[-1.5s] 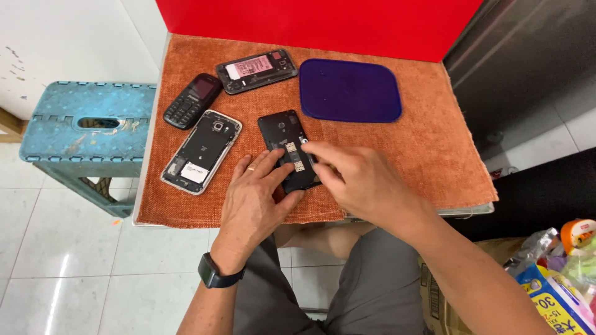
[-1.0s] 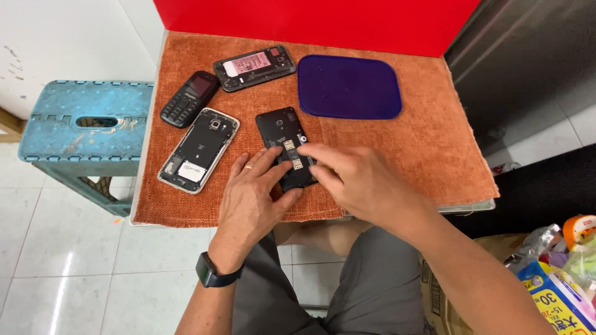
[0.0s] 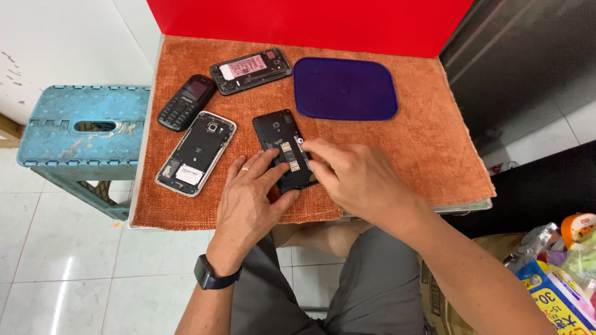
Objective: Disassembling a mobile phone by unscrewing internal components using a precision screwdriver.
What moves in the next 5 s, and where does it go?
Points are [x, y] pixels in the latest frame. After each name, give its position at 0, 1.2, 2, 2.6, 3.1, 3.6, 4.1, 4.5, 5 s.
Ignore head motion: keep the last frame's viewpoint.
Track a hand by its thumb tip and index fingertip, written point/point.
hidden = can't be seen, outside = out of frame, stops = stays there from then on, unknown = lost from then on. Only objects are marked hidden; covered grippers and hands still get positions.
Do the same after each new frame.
gold precision screwdriver: [313, 176] [324, 169] [327, 168] [337, 156] [363, 136] [414, 151] [411, 158] [388, 173] [340, 181]
left hand: [296, 196]/[288, 166] [296, 196]/[288, 167] [295, 195]/[287, 168] [311, 187]/[308, 161] [317, 151]/[308, 164] [317, 97]/[312, 95] [271, 159]/[271, 152] [271, 159]/[275, 150] [282, 167]/[275, 151]
right hand: [314, 162]/[299, 144] [323, 169]/[295, 138] [325, 169]/[299, 141] [341, 150]/[320, 124] [365, 131]/[358, 101] [423, 150]/[434, 120] [425, 151]/[436, 126] [405, 163]/[408, 138] [352, 170]/[347, 146]

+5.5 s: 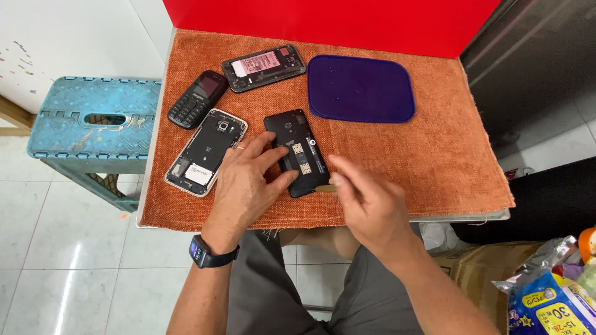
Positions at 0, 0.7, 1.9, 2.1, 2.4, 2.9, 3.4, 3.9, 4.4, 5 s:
gold precision screwdriver: [332, 188] [311, 187] [301, 190] [301, 191] [300, 191] hidden hidden hidden hidden hidden
left hand: [294, 176]/[287, 153] [294, 177]/[288, 155] [290, 169]/[282, 163] [288, 168]/[282, 163] [287, 167]/[281, 162] [285, 166]/[282, 160] [287, 166]/[281, 160] [289, 170]/[289, 157] stops
right hand: [337, 179]/[330, 159] [314, 171]/[296, 161] [304, 183]/[272, 161] [303, 175]/[278, 158] [302, 177]/[272, 158] [305, 176]/[283, 162] [304, 187]/[273, 171] [310, 176]/[280, 161] [305, 178]/[281, 156] [307, 184]/[280, 171]

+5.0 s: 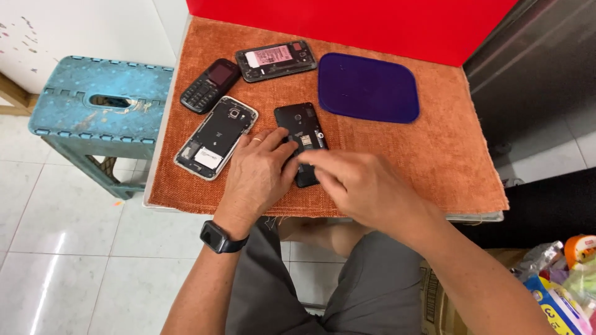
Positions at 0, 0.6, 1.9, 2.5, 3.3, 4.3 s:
gold precision screwdriver: hidden hidden hidden hidden [336, 162] [321, 176]
right hand: [321, 170]/[295, 156] [324, 169]/[301, 152] [323, 162]/[299, 137] [323, 166]/[298, 146] [329, 175]/[296, 150] [323, 166]/[301, 145]

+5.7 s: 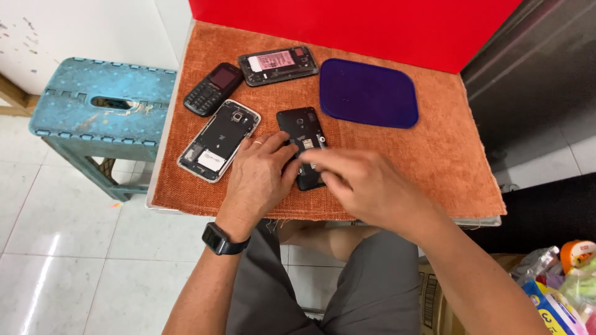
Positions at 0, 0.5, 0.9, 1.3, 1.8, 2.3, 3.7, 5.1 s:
left hand: [301, 162]/[299, 150] [296, 157]/[297, 148] [288, 152]/[293, 145] [289, 153]/[294, 147] stops
right hand: [324, 171]/[295, 152] [328, 161]/[309, 144] [329, 171]/[303, 151] [326, 178]/[297, 159] [333, 162]/[316, 145] [329, 171]/[304, 156] [330, 170]/[305, 155] [329, 168]/[310, 155]

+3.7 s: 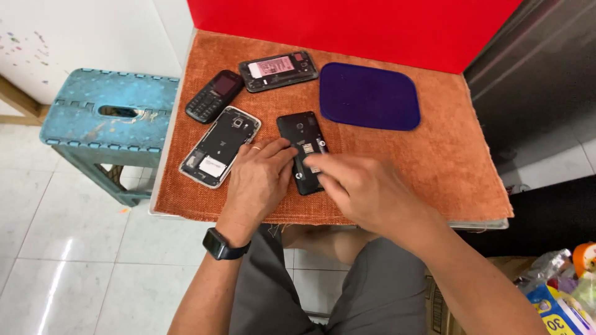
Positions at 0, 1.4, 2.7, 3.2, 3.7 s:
left hand: [292, 161]/[298, 154] [290, 161]/[296, 153] [296, 166]/[301, 155] [288, 157]/[288, 139] [301, 164]/[307, 151]
right hand: [329, 174]/[303, 160] [327, 172]/[308, 159] [327, 174]/[303, 158] [331, 169]/[314, 151] [329, 183]/[294, 167]

